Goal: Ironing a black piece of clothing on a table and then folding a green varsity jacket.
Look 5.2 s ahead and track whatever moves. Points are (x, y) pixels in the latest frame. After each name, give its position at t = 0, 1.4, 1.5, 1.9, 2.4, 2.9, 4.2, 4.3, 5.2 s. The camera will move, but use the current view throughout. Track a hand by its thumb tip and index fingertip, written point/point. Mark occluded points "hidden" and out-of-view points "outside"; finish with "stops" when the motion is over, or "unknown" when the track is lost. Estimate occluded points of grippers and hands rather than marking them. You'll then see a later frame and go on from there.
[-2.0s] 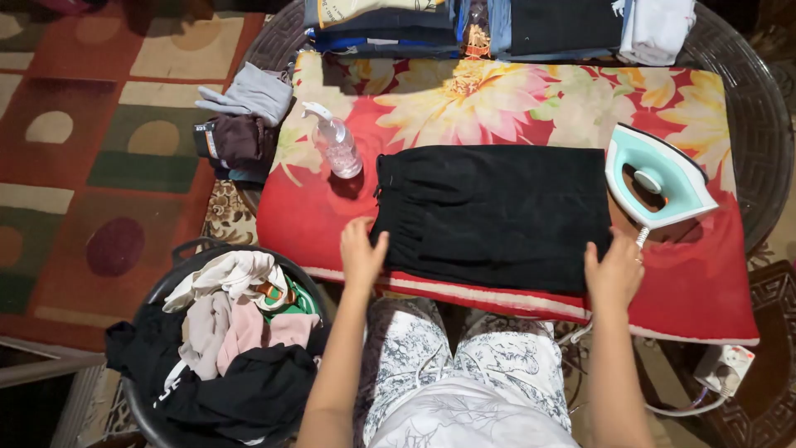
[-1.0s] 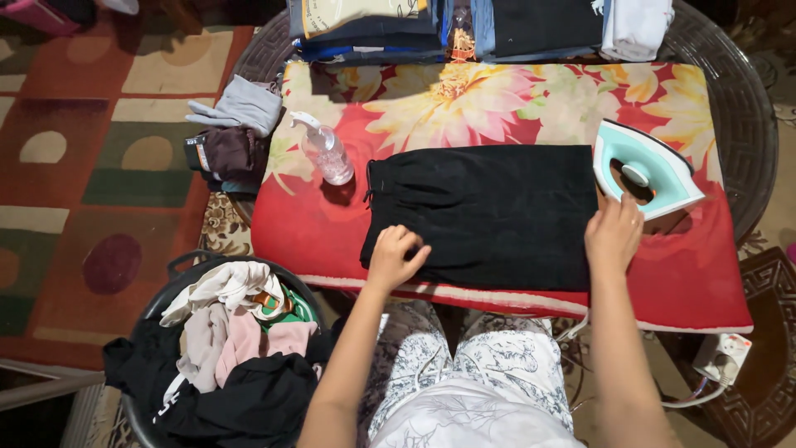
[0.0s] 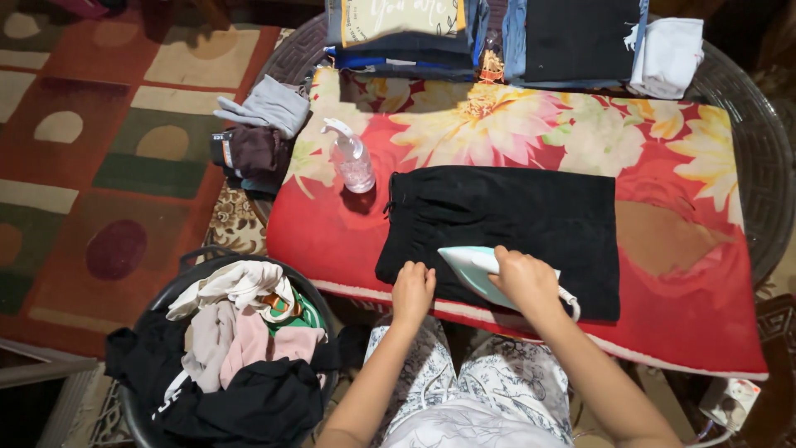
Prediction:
mint and white iron: (491, 274) (492, 239) (504, 238) (492, 194) (483, 190) (541, 212) (541, 263) (540, 264) (603, 217)
left hand: (433, 270)/(425, 276) (460, 274)/(446, 245) (464, 269)/(448, 244) (463, 227)/(436, 199) (462, 225)/(437, 198) (490, 226)/(473, 192) (493, 219)/(494, 195) (495, 220)/(495, 196) (539, 264)/(535, 227)
right hand: (491, 275)/(504, 263) (495, 234)/(502, 223) (509, 230)/(516, 218) (495, 191)/(500, 180) (487, 183)/(492, 172) (547, 207)/(552, 195) (544, 239)/(562, 247) (541, 244)/(560, 251) (609, 190)/(632, 198)

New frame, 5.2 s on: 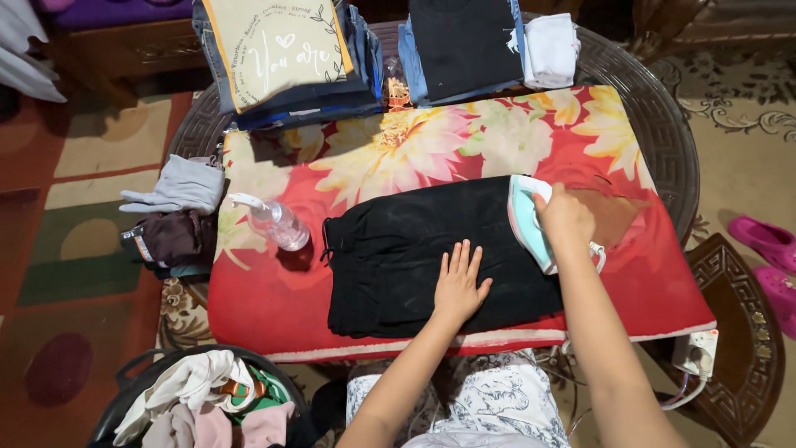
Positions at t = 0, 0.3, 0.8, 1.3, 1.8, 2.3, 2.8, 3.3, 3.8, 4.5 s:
black drawstring trousers: (438, 246) (438, 246) (438, 246) (438, 246) (438, 246) (451, 254) (398, 265) (384, 271) (433, 228) (460, 255)
mint and white iron: (535, 221) (550, 230) (555, 275) (560, 271) (596, 241) (605, 231) stops
left hand: (490, 280)/(478, 245) (490, 278)/(478, 245) (494, 283)/(479, 245) (495, 279)/(479, 243) (503, 288)/(489, 250) (530, 290)/(528, 275) (406, 318)/(396, 300) (368, 329)/(354, 318) (389, 253)/(375, 242) (415, 302)/(398, 305)
right hand: (533, 195)/(556, 197) (550, 202)/(566, 202) (560, 256)/(589, 253) (558, 277)/(588, 243) (622, 249)/(620, 211) (583, 263)/(579, 246) (426, 253)/(432, 224) (433, 218)/(444, 204) (497, 203)/(504, 189) (546, 255)/(552, 254)

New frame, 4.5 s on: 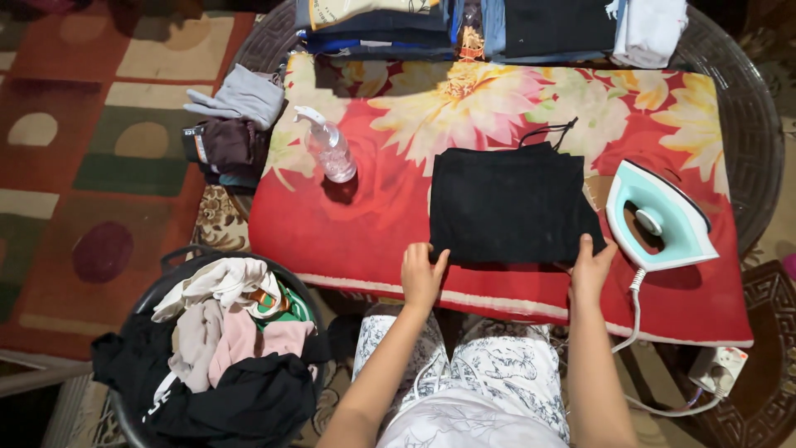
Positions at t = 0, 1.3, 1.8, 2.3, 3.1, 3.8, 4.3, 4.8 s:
black drawstring trousers: (510, 205) (526, 203) (533, 199) stops
mint and white iron: (654, 220) (654, 220) (654, 220) (654, 220) (563, 192) (576, 182) (585, 179) (480, 200)
left hand: (446, 251)/(429, 250) (442, 168)/(434, 173) (511, 194)/(507, 173) (494, 200)/(474, 166) (525, 194)/(515, 163) (523, 194)/(515, 162) (513, 196)/(496, 163) (437, 194)/(429, 197)
right hand: (587, 234)/(593, 234) (598, 171)/(602, 180) (539, 190)/(550, 168) (596, 214)/(602, 193) (567, 179)/(583, 155) (578, 164)/(594, 141) (594, 153)/(612, 136) (480, 197)/(483, 167)

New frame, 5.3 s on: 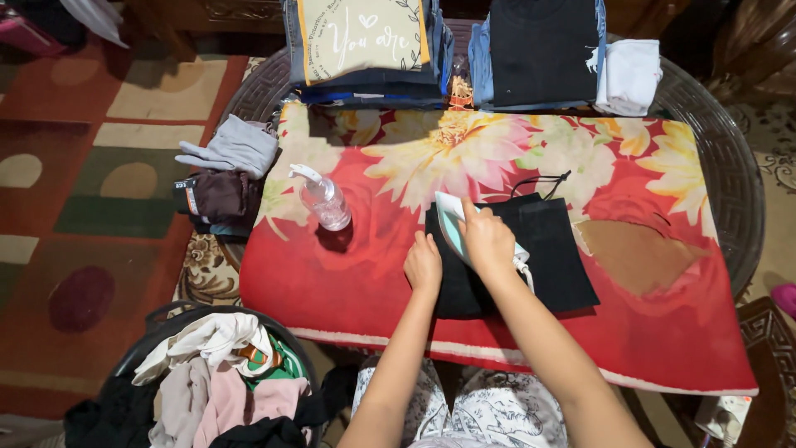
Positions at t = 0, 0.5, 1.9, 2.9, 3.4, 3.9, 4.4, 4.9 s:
mint and white iron: (460, 230) (456, 247) (445, 294) (550, 277) (558, 287) (572, 272) (684, 252) (640, 245)
left hand: (430, 234)/(423, 241) (423, 274)/(412, 283) (396, 270)/(394, 268) (501, 265)/(489, 231) (500, 264)/(489, 229) (501, 266)/(489, 232) (499, 266)/(487, 232) (495, 264)/(484, 234)
right hand: (459, 223)/(468, 200) (455, 242)/(458, 210) (445, 297)/(449, 266) (559, 264)/(583, 245) (572, 274)/(596, 258) (584, 253)/(599, 240) (659, 234)/(678, 213) (574, 253)/(582, 239)

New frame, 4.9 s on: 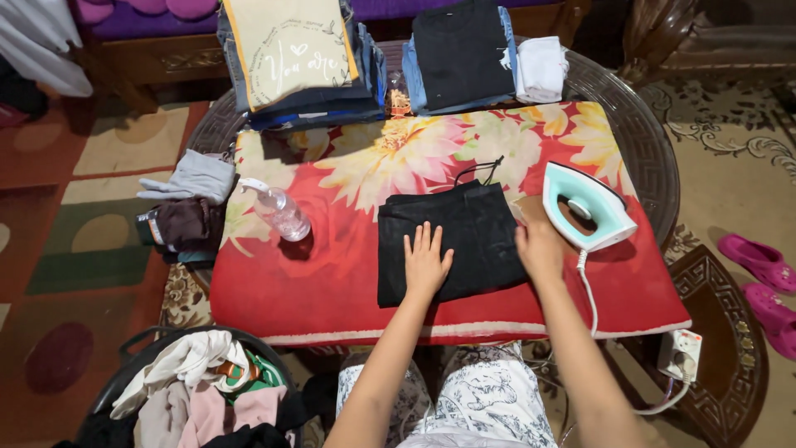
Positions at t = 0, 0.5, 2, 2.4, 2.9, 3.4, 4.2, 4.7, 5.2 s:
black drawstring trousers: (456, 243) (458, 246) (263, 51) (252, 97) (252, 97) (252, 97) hidden hidden hidden
left hand: (452, 251)/(438, 225) (405, 273)/(384, 266) (283, 100)/(254, 71) (295, 146)/(298, 114) (319, 276)/(306, 249) (323, 331)/(299, 297) (296, 391)/(276, 361) (252, 411)/(243, 377) (259, 407)/(242, 382)
right hand: (520, 228)/(525, 214) (507, 236)/(513, 231) (341, 101)/(339, 73) (332, 175)/(329, 158) (336, 252)/(325, 246) (342, 329)/(330, 319) (314, 398)/(298, 385) (313, 401)/(311, 392) (318, 385)/(327, 375)

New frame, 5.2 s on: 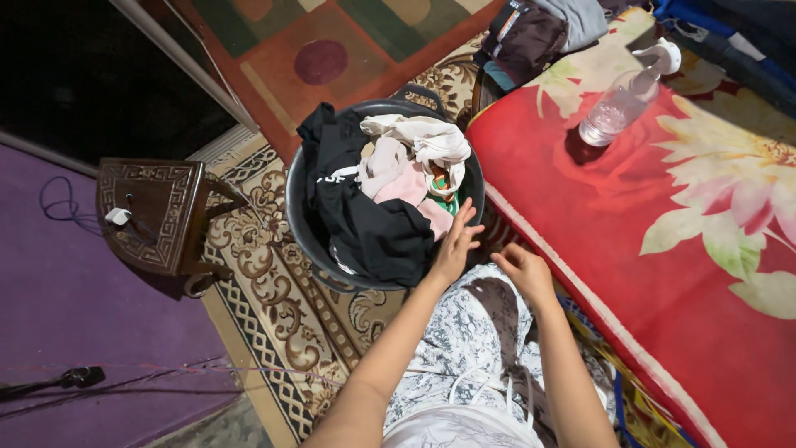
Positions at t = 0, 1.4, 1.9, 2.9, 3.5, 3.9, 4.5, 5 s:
green varsity jacket: (444, 190) (457, 206) (452, 202) (627, 239) (746, 292) (676, 300) (674, 279) (718, 344)
left hand: (468, 227)/(468, 200) (461, 220)/(435, 209) (450, 206)/(443, 192) (732, 387)/(773, 341) outside (566, 171)/(579, 170) (517, 171)/(547, 175) (633, 408)/(645, 425)
right hand: (494, 260)/(503, 261) (480, 235)/(492, 240) (500, 248)/(489, 238) (624, 251)/(621, 238) outside outside (785, 377)/outside (698, 350)/(714, 300)

